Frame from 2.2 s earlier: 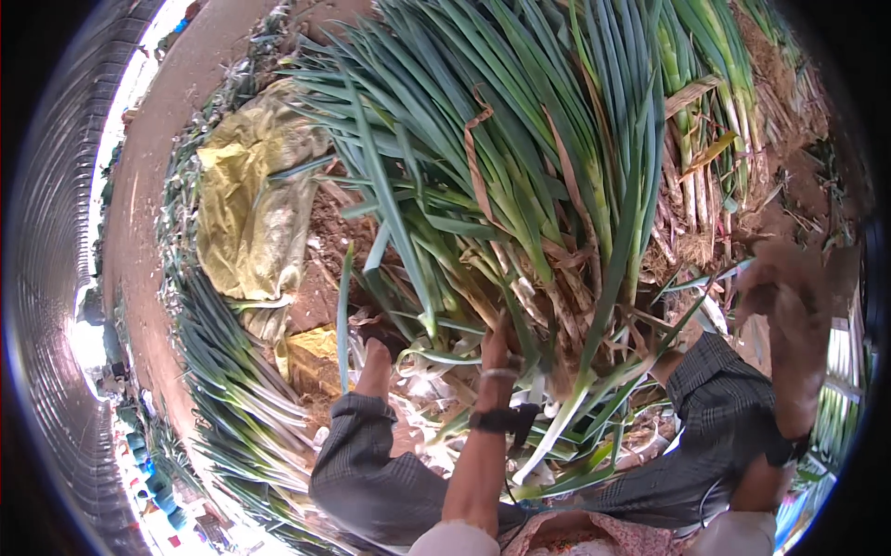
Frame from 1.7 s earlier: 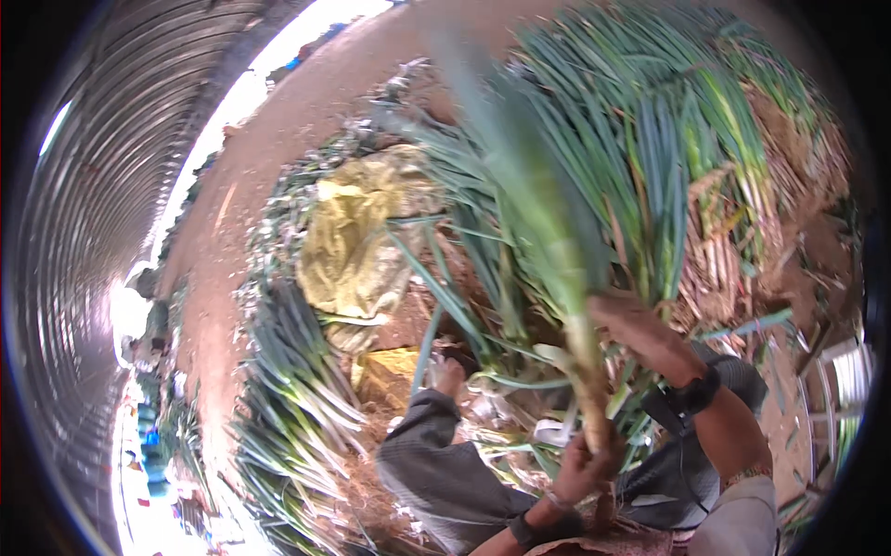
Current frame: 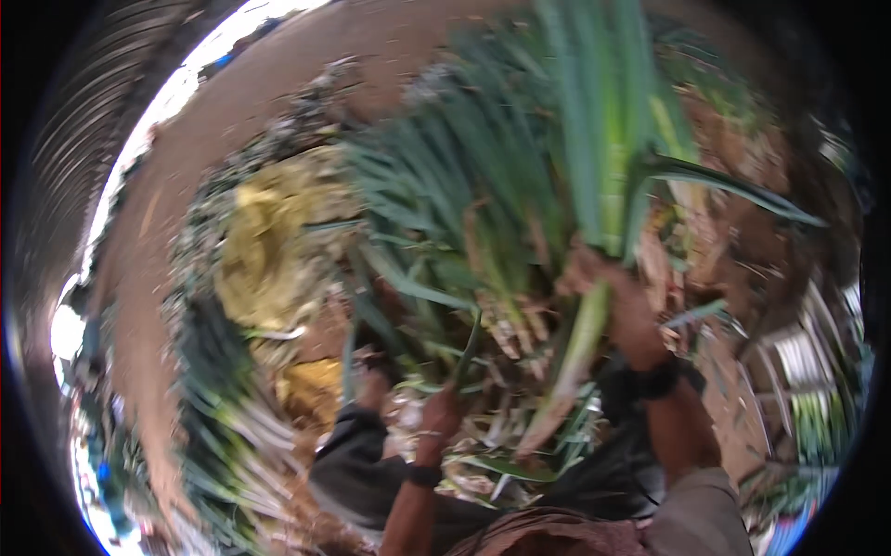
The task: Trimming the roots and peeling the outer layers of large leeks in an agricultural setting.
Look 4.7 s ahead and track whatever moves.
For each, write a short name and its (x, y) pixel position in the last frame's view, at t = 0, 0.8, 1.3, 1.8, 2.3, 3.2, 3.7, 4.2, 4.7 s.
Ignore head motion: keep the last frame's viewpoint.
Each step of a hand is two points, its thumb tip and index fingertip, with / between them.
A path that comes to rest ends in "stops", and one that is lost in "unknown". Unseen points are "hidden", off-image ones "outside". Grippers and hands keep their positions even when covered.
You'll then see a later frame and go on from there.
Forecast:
large leek with green leaves: (601, 278) (588, 271) (543, 267) (590, 275) (586, 303) (621, 297) (665, 270) (662, 265) (662, 258)
left hand: (470, 396)/(459, 378) (561, 354)/(547, 336) (528, 339)/(504, 315) (447, 353)/(438, 345) (559, 373)/(552, 353) (502, 403)/(523, 416) (375, 440)/(358, 415) (591, 403)/(586, 373) (586, 400)/(578, 388)
right hand: (586, 260)/(568, 249) (575, 250)/(573, 246) (547, 288)/(532, 282) (585, 252)/(556, 222) (609, 261)/(567, 251) (662, 250)/(605, 205) (709, 215)/(684, 217) (674, 240)/(655, 208) (655, 241)/(654, 243)

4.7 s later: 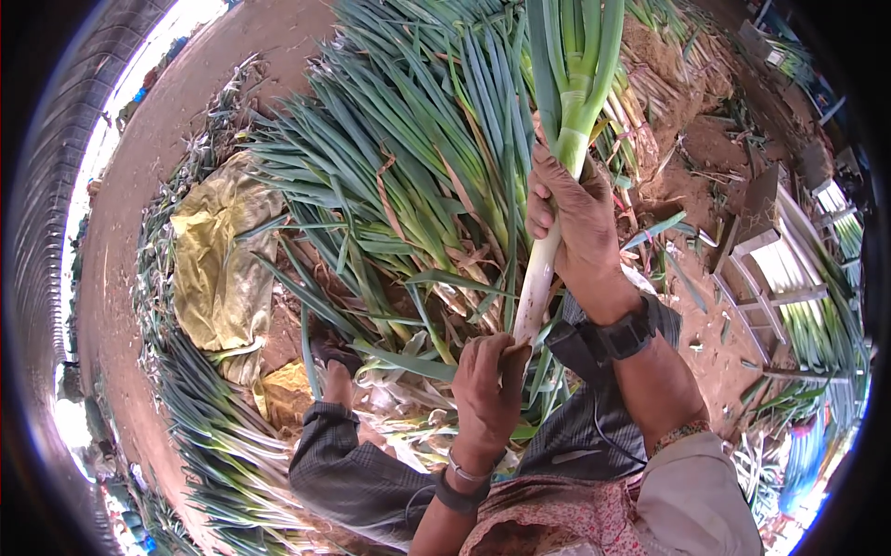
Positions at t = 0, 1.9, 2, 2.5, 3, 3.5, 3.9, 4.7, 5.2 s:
large leek with green leaves: (564, 174) (577, 290) (574, 290) (567, 480) outside outside outside outside (768, 469)
left hand: (521, 353)/(506, 342) (476, 432)/(468, 405) (468, 441)/(462, 416) (432, 518)/(417, 513) (440, 524)/(426, 524) (471, 537)/(461, 537) (360, 549)/(358, 546) (434, 535)/(424, 525) (361, 542)/(327, 517)
right hand: (543, 155)/(548, 158) (623, 173)/(587, 160) (623, 171)/(585, 149) (775, 274)/(696, 134) unknown

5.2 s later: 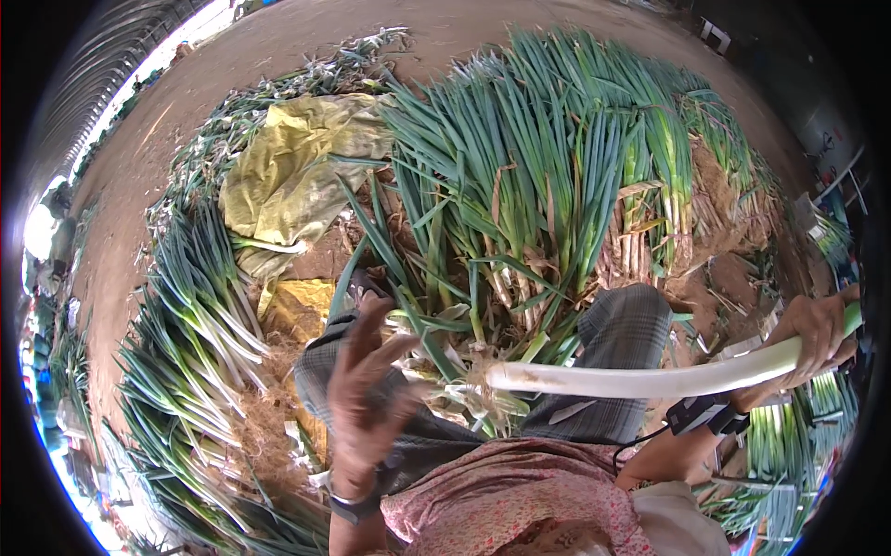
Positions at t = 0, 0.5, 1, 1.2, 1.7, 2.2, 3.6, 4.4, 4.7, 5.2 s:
large leek with green leaves: (766, 364) (770, 366) (769, 377) (773, 358) (768, 338) (775, 355) (430, 108) hidden hidden hidden
large leek with thick white stalk: hidden hidden hidden hidden hidden hidden hidden (434, 257) (434, 257) (429, 284)
left hand: (444, 387)/(427, 343) (516, 400)/(524, 377) (475, 404)/(460, 344) (506, 428)/(506, 377) (505, 426)/(508, 383) (510, 443)/(517, 403) (393, 350)/(374, 311) (297, 242)/(283, 224) (449, 276)/(445, 278) (456, 319)/(447, 321)
right hand: (849, 343)/(853, 305) (856, 355)/(847, 344) (845, 369)/(846, 355) (851, 326)/(850, 283) (847, 300)/(845, 312) (856, 342)/(853, 344) (493, 21)/(454, 17) (546, 189)/(537, 178) (643, 198)/(631, 191) (686, 229)/(681, 217)

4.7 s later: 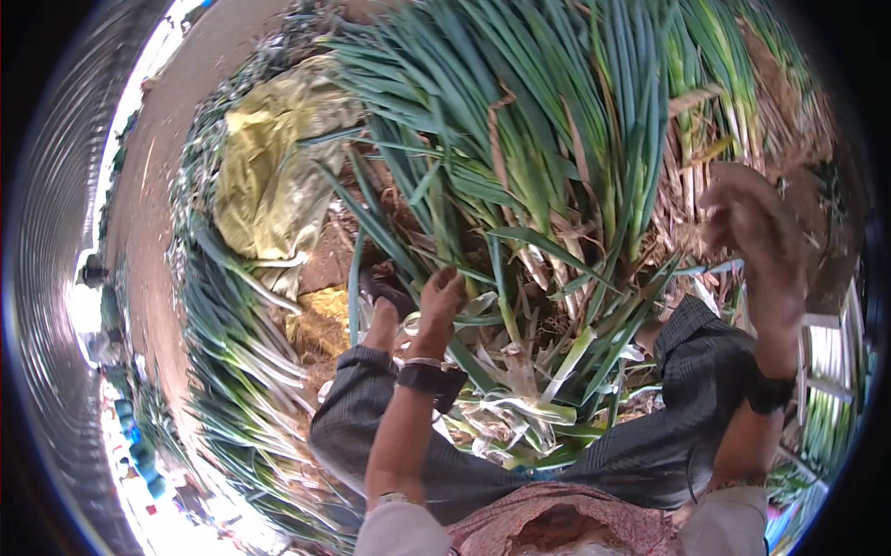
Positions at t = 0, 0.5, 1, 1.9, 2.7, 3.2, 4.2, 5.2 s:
large leek with thick white stalk: (443, 229) (453, 258) (458, 265) (758, 190) (587, 19) (709, 114) (760, 238) (754, 267)
left hand: (461, 273)/(460, 270) (491, 296)/(483, 294) (542, 348)/(534, 343) (552, 399)/(553, 386) (577, 266)/(541, 203) (629, 310)/(619, 276) (461, 454)/(451, 423) (744, 318)/(741, 268)
right hand: (746, 208)/(717, 170) (802, 263)/(791, 218) (640, 289)/(628, 240) (812, 196)/(802, 167) (653, 276)/(662, 237) (799, 184)/(755, 125) (823, 196)/(813, 173) (863, 276)/(822, 166)

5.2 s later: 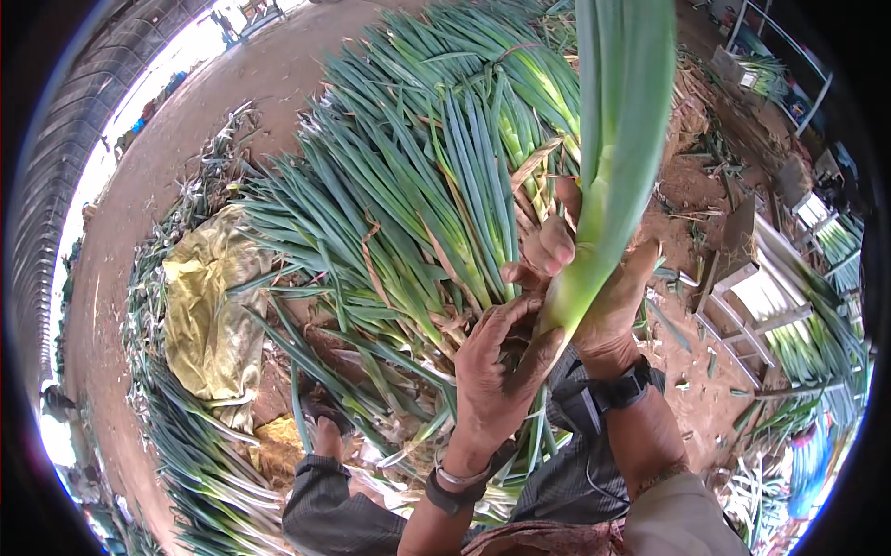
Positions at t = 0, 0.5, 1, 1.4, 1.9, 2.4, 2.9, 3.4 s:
large leek with thick white stalk: (571, 292) (564, 272) (636, 258) (663, 266) (644, 274) (555, 310) (170, 498) hidden
left hand: (556, 339)/(534, 303) (503, 293)/(483, 266) (213, 448)/(212, 416) (217, 454)/(217, 449) (355, 443)/(373, 433) (464, 487)/(444, 456) (236, 552)/(217, 545) (346, 387)/(332, 382)
right hand: (661, 234)/(565, 182) (581, 225)/(561, 218) (684, 203)/(667, 193) (710, 213)/(703, 216) (685, 235)/(690, 210) (615, 185)/(569, 156) (312, 361)/(297, 324) (446, 298)/(440, 279)

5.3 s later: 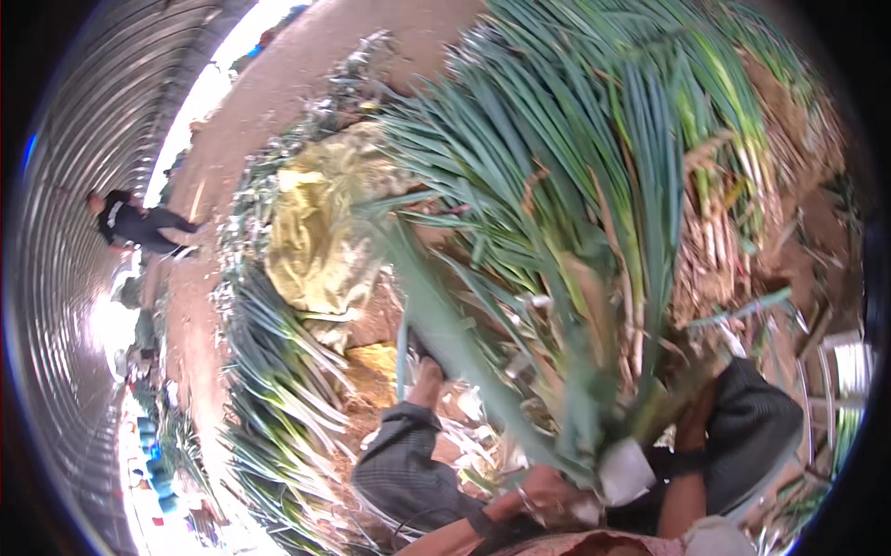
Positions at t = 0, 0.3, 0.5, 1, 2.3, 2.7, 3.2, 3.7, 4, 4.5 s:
yellow woven sack: (331, 222) (331, 222) (331, 222) (331, 222) (347, 283) (344, 286) (375, 302) (385, 294) (400, 301) (385, 294)
bunch of leek peels and leaves: (592, 445) (478, 294) (242, 84) (293, 124) (270, 232) stops
left hand: (588, 502)/(592, 475) (425, 315)/(413, 292) (252, 99)/(199, 98) (420, 293)/(398, 260) (413, 398)/(412, 396) (393, 330)/(386, 324) (447, 251)/(443, 240) (385, 358)/(362, 346) (396, 417)/(387, 414) (403, 250)/(375, 250)
right hand: (669, 388)/(664, 377) (670, 343)/(666, 339) (638, 353)/(633, 350) (584, 364)/(582, 352) (531, 328)/(532, 311) (529, 328)/(534, 312) (526, 330)/(534, 309) (521, 328)/(525, 304) (526, 327)/(529, 308) (536, 341)/(539, 324)

